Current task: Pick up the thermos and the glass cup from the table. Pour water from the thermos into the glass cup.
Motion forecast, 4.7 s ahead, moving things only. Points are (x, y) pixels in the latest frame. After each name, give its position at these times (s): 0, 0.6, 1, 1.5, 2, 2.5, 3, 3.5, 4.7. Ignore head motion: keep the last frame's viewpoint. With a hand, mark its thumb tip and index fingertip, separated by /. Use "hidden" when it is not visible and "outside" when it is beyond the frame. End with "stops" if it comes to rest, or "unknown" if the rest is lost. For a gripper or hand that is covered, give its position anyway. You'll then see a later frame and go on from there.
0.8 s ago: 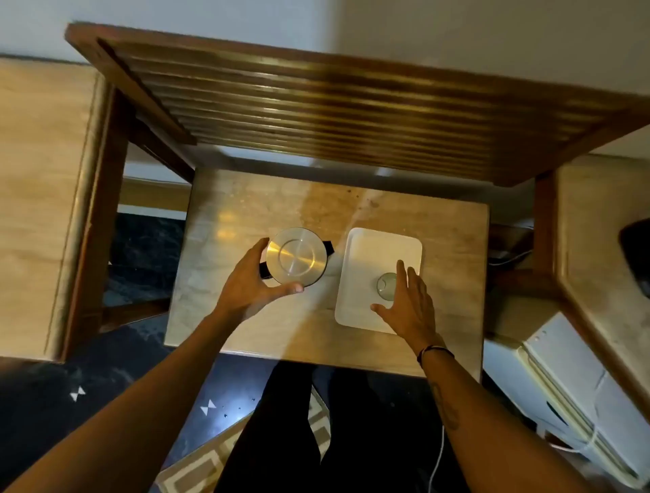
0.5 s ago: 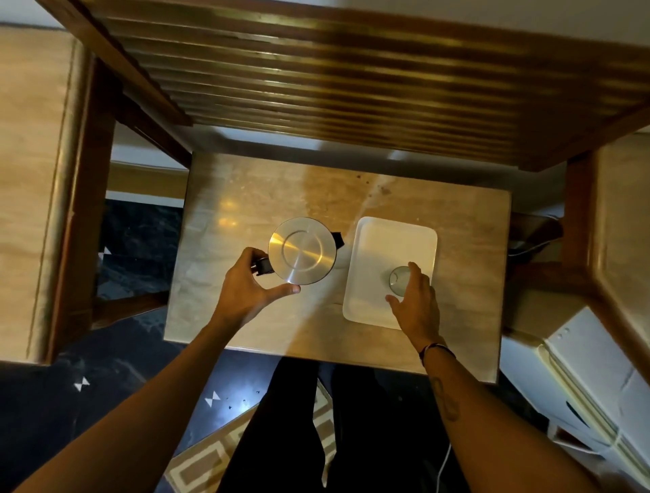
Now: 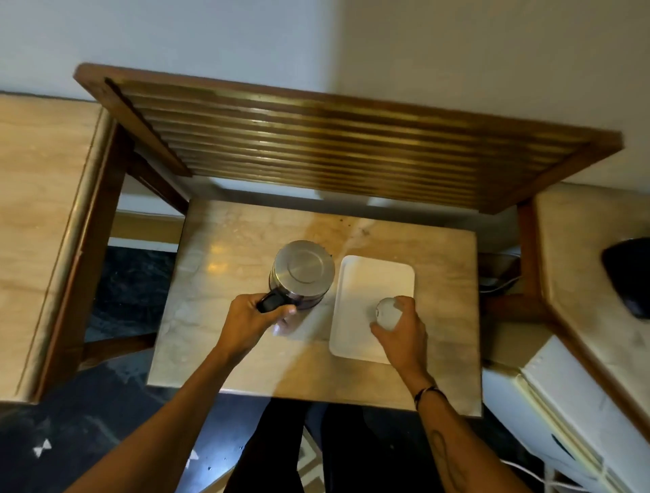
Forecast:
clear glass cup: (387, 314) outside hidden hidden hidden hidden hidden hidden hidden
right hand: (371, 326)/(393, 304) (613, 36)/outside unknown

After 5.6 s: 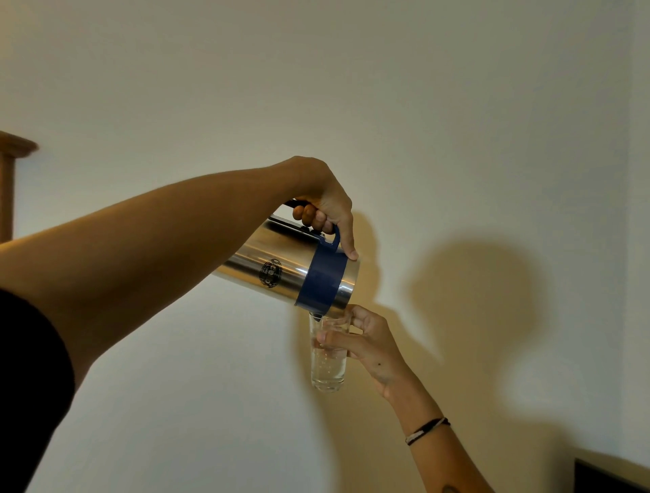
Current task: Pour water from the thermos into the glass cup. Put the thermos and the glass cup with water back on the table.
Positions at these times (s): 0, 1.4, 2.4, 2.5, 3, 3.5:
steel thermos with blue band: (272, 258) (261, 329) (256, 402) (254, 431) outside outside
clear glass cup: (329, 352) (350, 316) (346, 376) (345, 405) outside outside
left hand: (348, 256)/(325, 221) (234, 249)/(204, 278) (225, 337)/(211, 368) (222, 377)/(212, 409) outside outside
right hand: (317, 338)/(330, 321) (341, 304)/(353, 286) (336, 373)/(350, 345) (335, 407)/(348, 376) outside outside

